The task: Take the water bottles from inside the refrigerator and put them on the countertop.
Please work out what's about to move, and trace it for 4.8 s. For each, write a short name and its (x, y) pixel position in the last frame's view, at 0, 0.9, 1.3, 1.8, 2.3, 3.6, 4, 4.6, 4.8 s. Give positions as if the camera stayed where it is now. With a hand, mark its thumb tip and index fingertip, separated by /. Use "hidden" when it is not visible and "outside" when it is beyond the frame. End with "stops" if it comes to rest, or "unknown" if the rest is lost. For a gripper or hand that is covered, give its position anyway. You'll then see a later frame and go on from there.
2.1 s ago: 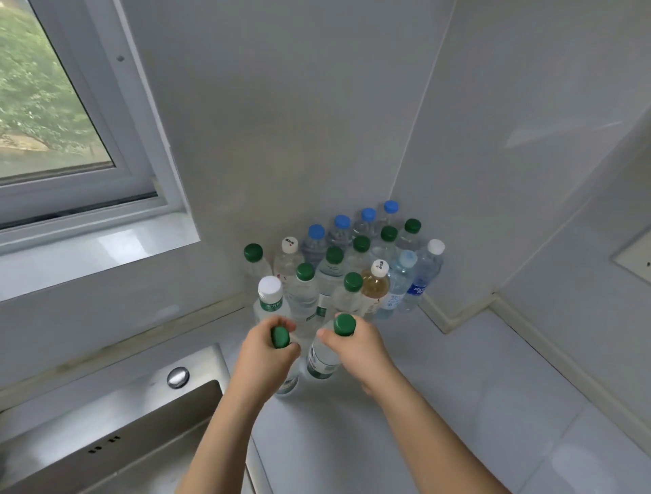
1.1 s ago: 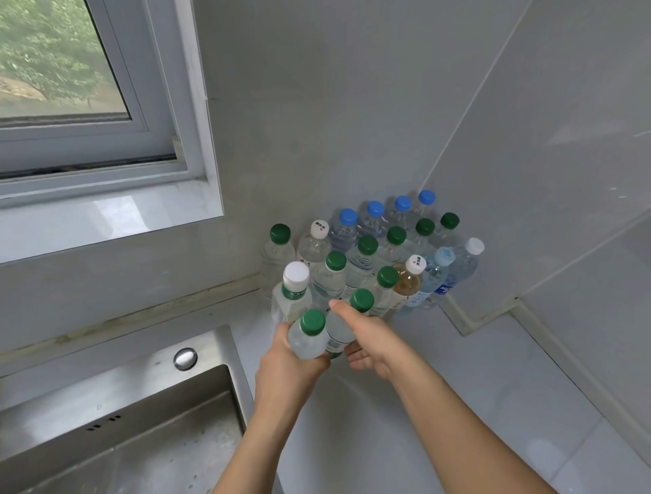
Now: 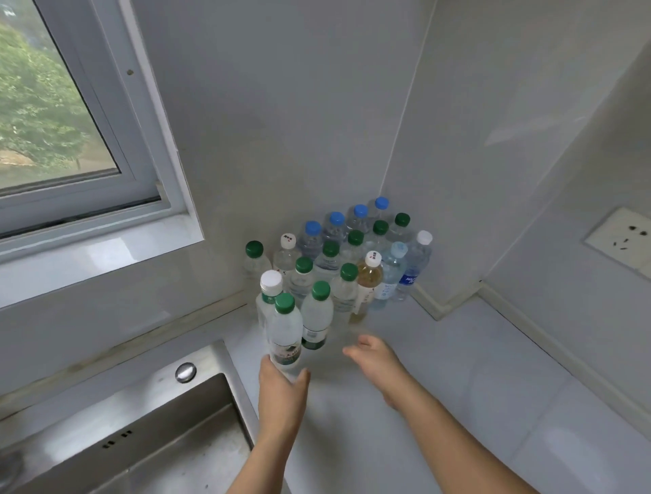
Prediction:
left hand: (308, 369)/(285, 357) (531, 464)/(525, 421) outside unknown
right hand: (342, 348)/(355, 338) outside/(614, 485) outside unknown

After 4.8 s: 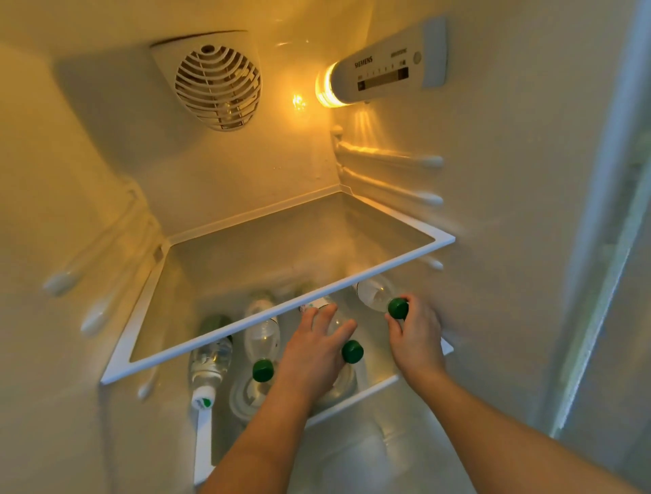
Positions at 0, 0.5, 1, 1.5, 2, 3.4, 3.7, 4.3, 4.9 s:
green-capped water bottle: (328, 324) (304, 357) (295, 373) outside hidden hidden hidden hidden hidden
green-capped water bottle: (377, 292) (402, 311) (401, 329) (410, 427) hidden hidden hidden hidden hidden
left hand: (342, 346)/(354, 314) (339, 342)/(314, 312) (299, 343)/(292, 333) (208, 435)/outside unknown
right hand: (389, 314)/(398, 301) (407, 278)/(432, 269) (396, 278)/(401, 285) (400, 338)/(411, 363) unknown

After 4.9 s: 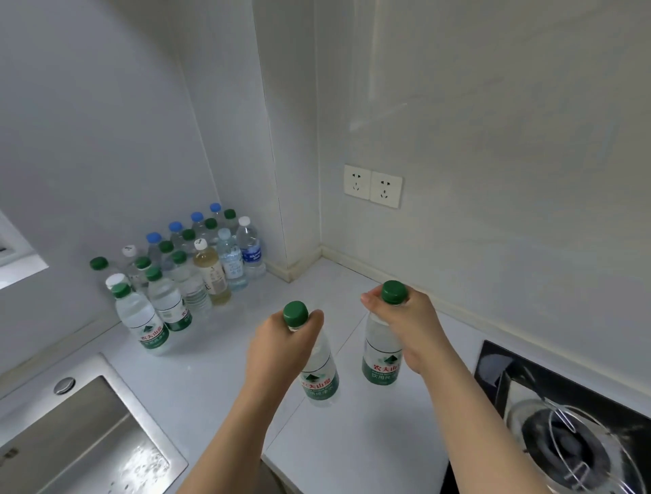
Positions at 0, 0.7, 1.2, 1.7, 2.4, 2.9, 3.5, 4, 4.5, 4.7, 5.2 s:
green-capped water bottle: (314, 359) (240, 283) (238, 273) (235, 263) (241, 261) (240, 267) (240, 267) hidden hidden hidden hidden
green-capped water bottle: (384, 339) (299, 289) (276, 272) (271, 266) (272, 267) (263, 267) (263, 267) (263, 267) hidden hidden hidden
left hand: (316, 313)/(295, 336) (242, 252)/(232, 270) (235, 246)/(230, 261) (237, 243)/(229, 258) (250, 253)/(232, 262) (264, 276)/(252, 275) (369, 284)/(372, 262) (526, 350)/(541, 323) unknown
right hand: (361, 294)/(369, 297) (269, 248)/(276, 247) (246, 235)/(255, 238) (245, 235)/(249, 238) (250, 250)/(257, 239) (293, 267)/(303, 248) (409, 305)/(424, 277) (599, 426)/(643, 389) unknown

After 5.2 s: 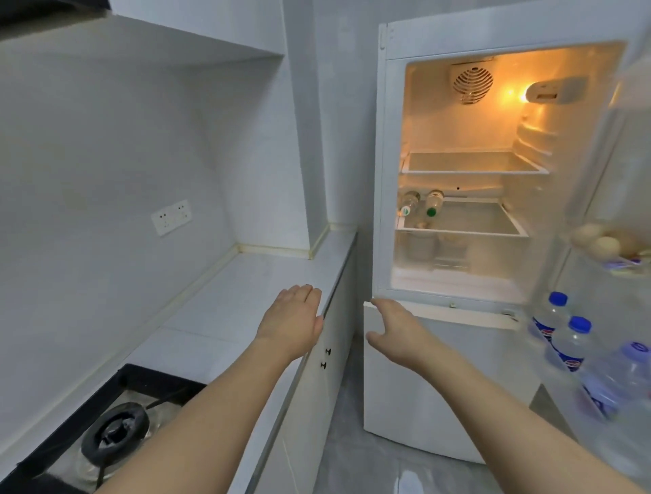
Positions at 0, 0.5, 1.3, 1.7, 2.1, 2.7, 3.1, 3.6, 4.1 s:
water bottle with white and green cap: (409, 204) (409, 204) (409, 204) (409, 204) (413, 203) (412, 204) (411, 207) (421, 201) (433, 202)
green-capped water bottle: (434, 203) (434, 203) (434, 203) (434, 203) (434, 203) (439, 200) (442, 202) (465, 196) (473, 197)
left hand: (321, 310)/(318, 288) (368, 237)/(365, 228) (426, 212)/(432, 210) (420, 208)/(421, 203) (418, 207)/(417, 203) (420, 208)/(419, 203) (415, 206)/(415, 204) (430, 197)/(423, 191) (442, 168)/(431, 176)
right hand: (369, 329)/(373, 294) (401, 247)/(409, 227) (452, 222)/(451, 212) (447, 209)/(441, 202) (437, 210)/(435, 200) (433, 209)/(440, 206) (440, 208)/(448, 205) (469, 186)/(475, 185) (474, 169)/(482, 173)

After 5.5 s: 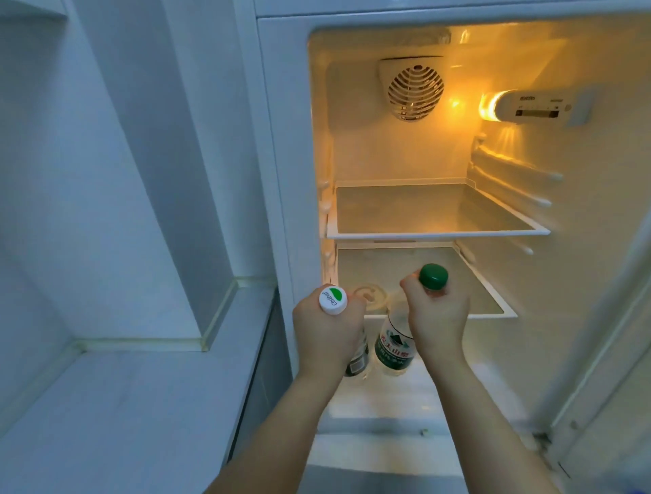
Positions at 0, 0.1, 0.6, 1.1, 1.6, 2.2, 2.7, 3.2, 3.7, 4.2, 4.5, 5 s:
water bottle with white and green cap: (349, 341) (329, 367) outside outside hidden hidden hidden hidden hidden hidden hidden hidden
green-capped water bottle: (404, 326) (389, 349) (300, 448) outside hidden hidden hidden hidden hidden hidden hidden hidden
left hand: (352, 297)/(349, 315) (334, 318)/(331, 339) (205, 442)/(198, 468) outside unknown
right hand: (406, 281)/(412, 294) (386, 300)/(391, 313) (284, 388)/(295, 394) outside unknown

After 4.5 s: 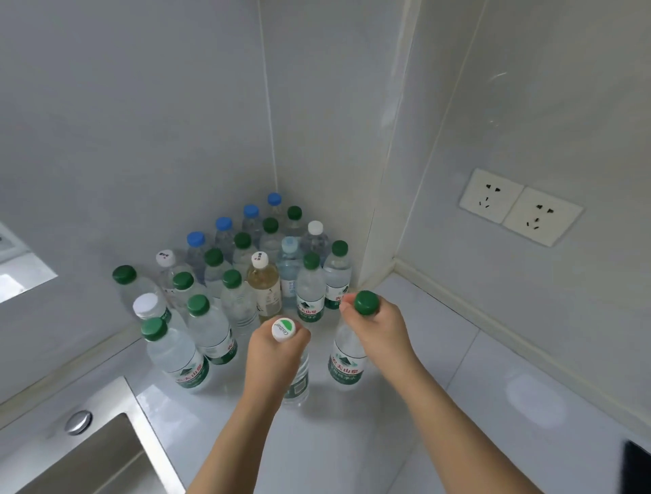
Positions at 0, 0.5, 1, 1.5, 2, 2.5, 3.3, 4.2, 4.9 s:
water bottle with white and green cap: (294, 369) (254, 346) (259, 347) (259, 328) (251, 328) (251, 328) hidden hidden hidden
green-capped water bottle: (351, 343) (302, 324) (287, 313) (283, 304) (279, 306) (279, 306) hidden hidden hidden
left hand: (303, 330)/(299, 338) (270, 329)/(262, 330) (270, 366)/(249, 363) (269, 344)/(250, 346) (262, 360)/(246, 366) (429, 397)/(411, 360) outside unknown
right hand: (342, 304)/(341, 304) (285, 299)/(301, 307) (269, 291)/(285, 299) (261, 282)/(281, 287) (318, 322)/(327, 304) (511, 440)/(523, 394) outside unknown

